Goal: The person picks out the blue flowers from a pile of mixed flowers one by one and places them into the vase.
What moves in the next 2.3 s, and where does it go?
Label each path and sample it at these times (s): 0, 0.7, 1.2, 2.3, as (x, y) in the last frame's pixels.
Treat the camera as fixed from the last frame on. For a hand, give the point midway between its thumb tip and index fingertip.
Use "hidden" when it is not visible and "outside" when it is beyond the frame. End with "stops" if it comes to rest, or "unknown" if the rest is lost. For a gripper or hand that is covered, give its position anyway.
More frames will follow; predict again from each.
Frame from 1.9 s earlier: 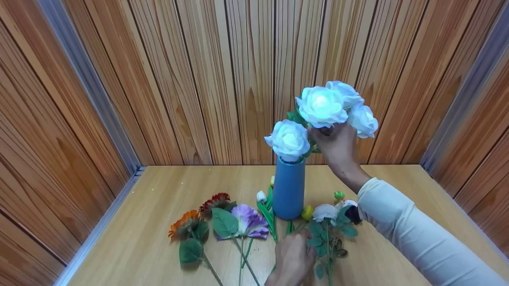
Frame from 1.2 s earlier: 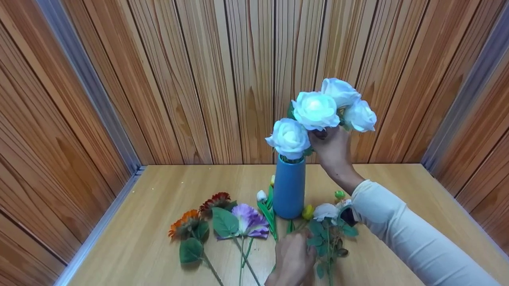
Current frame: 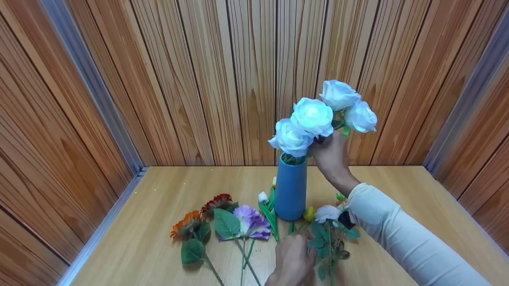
right hand: (311, 134) (312, 142) (314, 145) (314, 164)

